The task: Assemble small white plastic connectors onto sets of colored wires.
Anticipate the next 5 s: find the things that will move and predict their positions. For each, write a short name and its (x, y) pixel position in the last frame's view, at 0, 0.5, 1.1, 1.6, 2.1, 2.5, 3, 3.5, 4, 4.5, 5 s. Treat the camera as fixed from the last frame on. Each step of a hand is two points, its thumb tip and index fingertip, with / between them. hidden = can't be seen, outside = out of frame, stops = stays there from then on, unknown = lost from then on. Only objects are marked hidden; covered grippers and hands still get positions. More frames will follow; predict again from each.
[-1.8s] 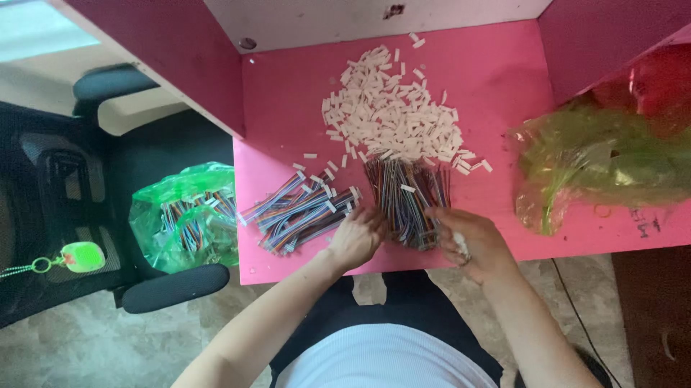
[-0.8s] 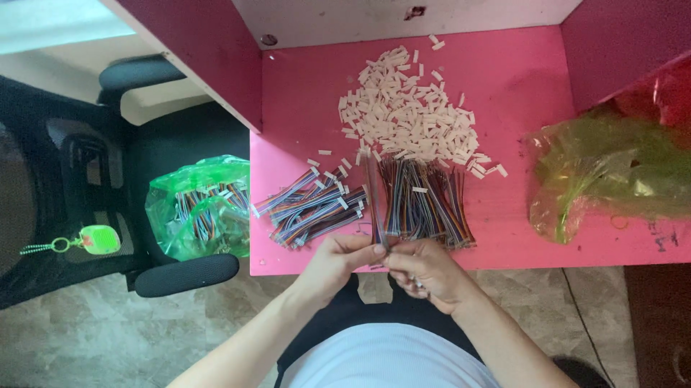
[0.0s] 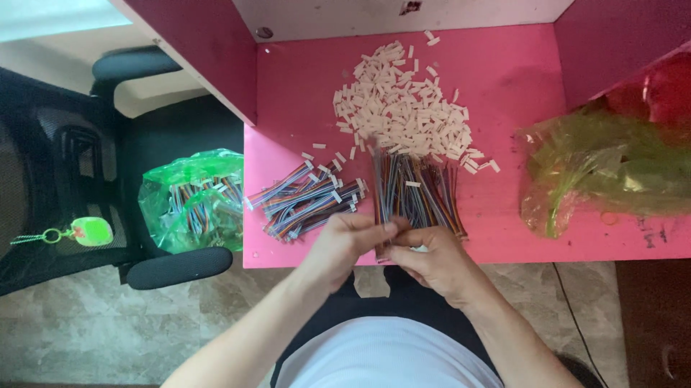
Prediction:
multicolored wire ribbon: (381, 203) (378, 268) (377, 272) (377, 271) (368, 265) (362, 259) (364, 271) (357, 263) (351, 261) stops
handful of white connectors: (435, 261) (453, 249) (448, 245) (442, 244) (436, 244) (431, 242) (431, 251) (442, 242) (454, 254) (453, 251) (458, 247)
small white plastic connector: hidden hidden hidden hidden hidden hidden (404, 223) (397, 229) (413, 240) (409, 239) (413, 235)
left hand: (390, 228)/(401, 225) (404, 224)/(411, 228) (408, 235)/(414, 239) (404, 229)/(415, 236) (401, 223)/(415, 228) (394, 219)/(405, 224) (400, 247)/(410, 251) (396, 244)/(403, 249) (395, 247)/(396, 258) stops
right hand: (388, 252)/(385, 261) (432, 208)/(415, 226) (425, 204)/(431, 232) (415, 204)/(403, 211) (415, 204)/(407, 216) (431, 203)/(418, 229) (415, 223)/(399, 213) (417, 242)/(399, 228) (427, 237)/(414, 231) (420, 241)/(409, 234) (425, 233)/(416, 228)

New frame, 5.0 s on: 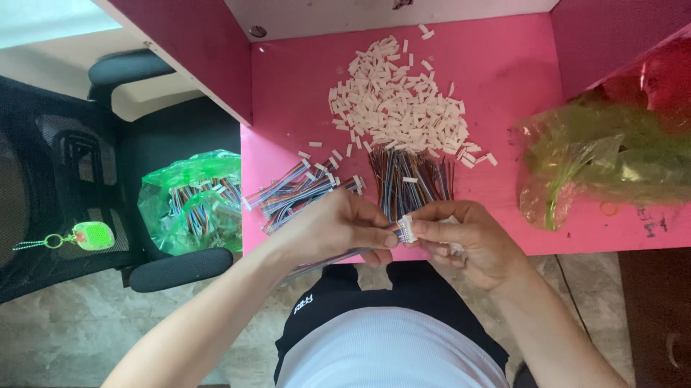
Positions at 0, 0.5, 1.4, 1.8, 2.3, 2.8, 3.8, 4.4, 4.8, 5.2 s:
multicolored wire ribbon: (344, 252) (343, 251) (344, 251) (348, 246) (349, 245) (354, 244) (345, 235) (343, 234) (340, 220) (339, 219)
handful of white connectors: (453, 239) (452, 228) (452, 227) (444, 227) (445, 221) (448, 226) (438, 222) (433, 232) (441, 244) (438, 247)
small white plastic connector: (408, 228) (408, 236) (408, 231) (404, 225) (404, 219) (408, 223) (402, 217) (399, 212) stops
left hand: (391, 243)/(392, 248) (393, 243)/(388, 251) (394, 238)/(386, 247) (394, 236)/(387, 246) (391, 227)/(394, 238) (383, 222)/(380, 232) (393, 228)/(383, 237) (393, 223)/(390, 218) (386, 229)/(381, 216) (388, 231)/(387, 217)
right hand: (420, 226)/(412, 222) (418, 236)/(406, 231) (417, 234)/(408, 228) (409, 230)/(405, 222) (410, 224)/(403, 217) (417, 224)/(408, 217) (407, 222)/(401, 216) (406, 215)/(399, 213) (417, 209)/(410, 209) (413, 209)/(406, 211)

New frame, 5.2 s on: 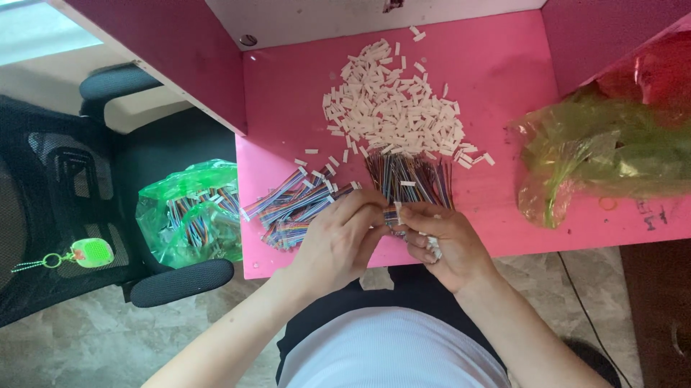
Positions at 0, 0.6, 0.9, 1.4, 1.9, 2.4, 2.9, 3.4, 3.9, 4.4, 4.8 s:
multicolored wire ribbon: (335, 223) (296, 198) stops
multicolored wire ribbon: hidden hidden hidden (354, 194) (348, 234) (358, 258) (350, 254) (342, 260) (336, 260) stops
handful of white connectors: (434, 248) (471, 225) (439, 252) (405, 264) (416, 250) (429, 232) (418, 230) (416, 226) (434, 252) (441, 253) (448, 244)
small white plastic connector: (398, 212) (355, 198) (333, 191) stops
left hand: (384, 234)/(381, 220) (368, 219)/(370, 199) (376, 229)/(377, 219) (369, 239)/(379, 239) (354, 190)/(367, 189) (387, 220)/(394, 226) (377, 221)/(387, 224) (374, 231)/(384, 235) (375, 247)/(379, 256) (379, 249)/(381, 257) (383, 250)/(382, 257)
right hand: (408, 211)/(401, 213) (468, 188)/(449, 189) (423, 223)/(413, 232) (380, 241)/(385, 253) (391, 238)/(381, 235) (401, 194)/(385, 205) (418, 206)/(398, 206) (396, 241)/(388, 224) (409, 236)/(395, 231) (413, 236)/(399, 230) (413, 240)/(402, 232)

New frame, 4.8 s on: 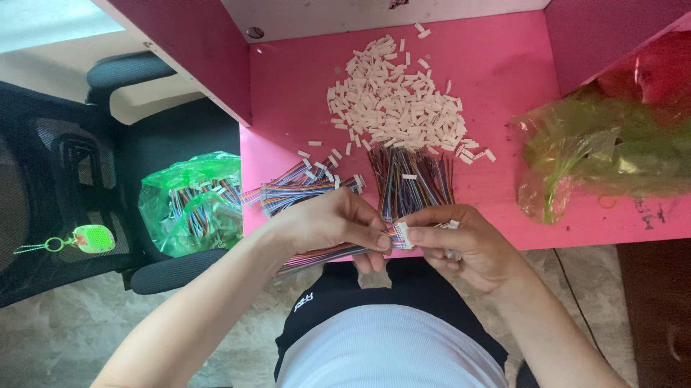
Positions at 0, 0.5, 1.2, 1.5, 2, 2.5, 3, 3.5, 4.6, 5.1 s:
multicolored wire ribbon: (338, 252) (343, 255) (346, 263) (345, 261) (347, 244) (314, 206) hidden hidden hidden hidden
multicolored wire ribbon: hidden hidden hidden hidden hidden hidden hidden hidden (393, 194) (383, 251)
handful of white connectors: (450, 239) (448, 230) (435, 240) (437, 234) (438, 226) (457, 223) (472, 220) (485, 218) (436, 249) (456, 234)
small white plastic connector: (404, 234) (404, 232) (399, 236) (399, 233) (400, 222) (364, 204) hidden hidden hidden hidden
left hand: (385, 244)/(384, 252) (389, 247)/(386, 254) (387, 251)/(384, 258) (385, 247)/(386, 257) (395, 235)/(384, 248) (356, 211)/(354, 209) (360, 212)/(360, 191) (392, 228)/(392, 220) (392, 168)/(405, 171) (420, 218)/(425, 223)
right hand: (416, 235)/(404, 227) (414, 235)/(405, 229) (402, 242)/(400, 237) (405, 237)/(403, 232) (406, 226)/(402, 222) (423, 210)/(423, 225) (445, 231)/(452, 228) (456, 218)/(455, 222) (403, 247)/(399, 258) (435, 191)/(432, 221)

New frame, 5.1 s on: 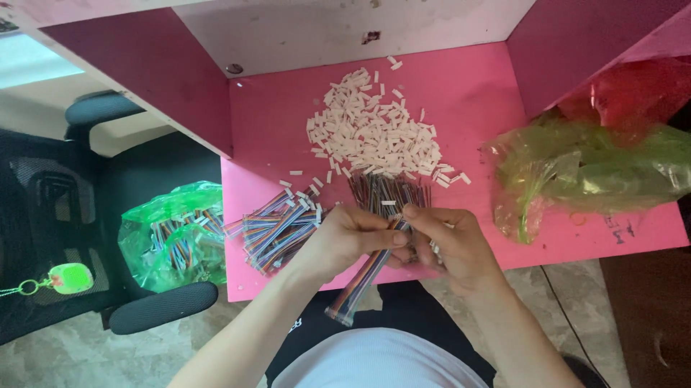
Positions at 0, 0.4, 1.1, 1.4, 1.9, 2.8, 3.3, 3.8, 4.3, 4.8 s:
multicolored wire ribbon: (368, 272) (366, 275) (360, 270) (353, 273) (353, 284) (341, 279) (338, 276) (339, 274) stops
handful of white connectors: (436, 251) (434, 257) (430, 249) (434, 257) (432, 258) (446, 275) (447, 275) (448, 274) (434, 254) (432, 252)
small white plastic connector: hidden hidden hidden (411, 229) (399, 243) (406, 258) (404, 259) (405, 259) (398, 258) (399, 251)
left hand: (400, 238)/(407, 242) (393, 235)/(404, 247) (391, 237)/(399, 242) (384, 240)/(393, 245) (391, 265)/(400, 270) (382, 271)/(382, 280) (384, 268)/(383, 278) (386, 268)/(382, 277) stops
right hand: (414, 211)/(414, 240) (414, 213)/(418, 243) (434, 209)/(398, 215) (426, 223)/(409, 225) (409, 244)/(392, 235) (418, 259)/(400, 250) (418, 258)/(403, 252) (416, 258)/(403, 251) (406, 260)/(399, 254) (402, 256)/(400, 252)

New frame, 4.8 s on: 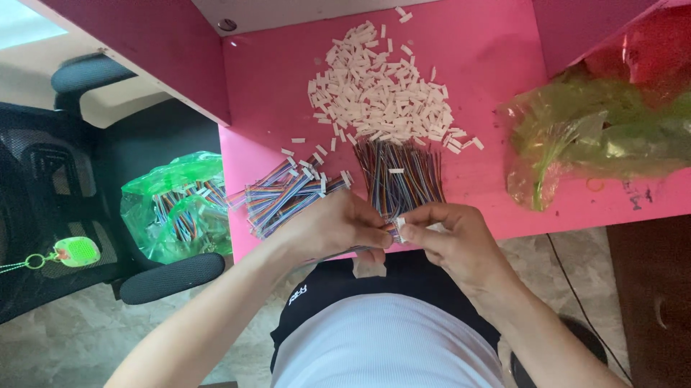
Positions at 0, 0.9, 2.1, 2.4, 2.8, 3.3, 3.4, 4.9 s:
multicolored wire ribbon: (343, 249) (339, 236) (290, 198) hidden hidden hidden hidden hidden
multicolored wire ribbon: hidden hidden (436, 196) (450, 185) (435, 173) (430, 170) (430, 174) (386, 199)
handful of white connectors: (437, 227) (431, 219) hidden hidden (479, 222) hidden hidden (444, 241)
left hand: (385, 244)/(381, 252) (388, 229)/(379, 244) (330, 195)/(325, 176) (370, 210)/(369, 202) (435, 196)/(448, 204) (390, 202)/(400, 202) (390, 204)/(401, 205) (374, 151)/(389, 151)
right hand: (405, 233)/(403, 228) (402, 223)/(397, 218) (436, 231)/(450, 225) (456, 223)/(458, 222) (451, 210)/(449, 210) (453, 200)/(468, 191) (441, 202)/(456, 191) (408, 243)/(407, 251)

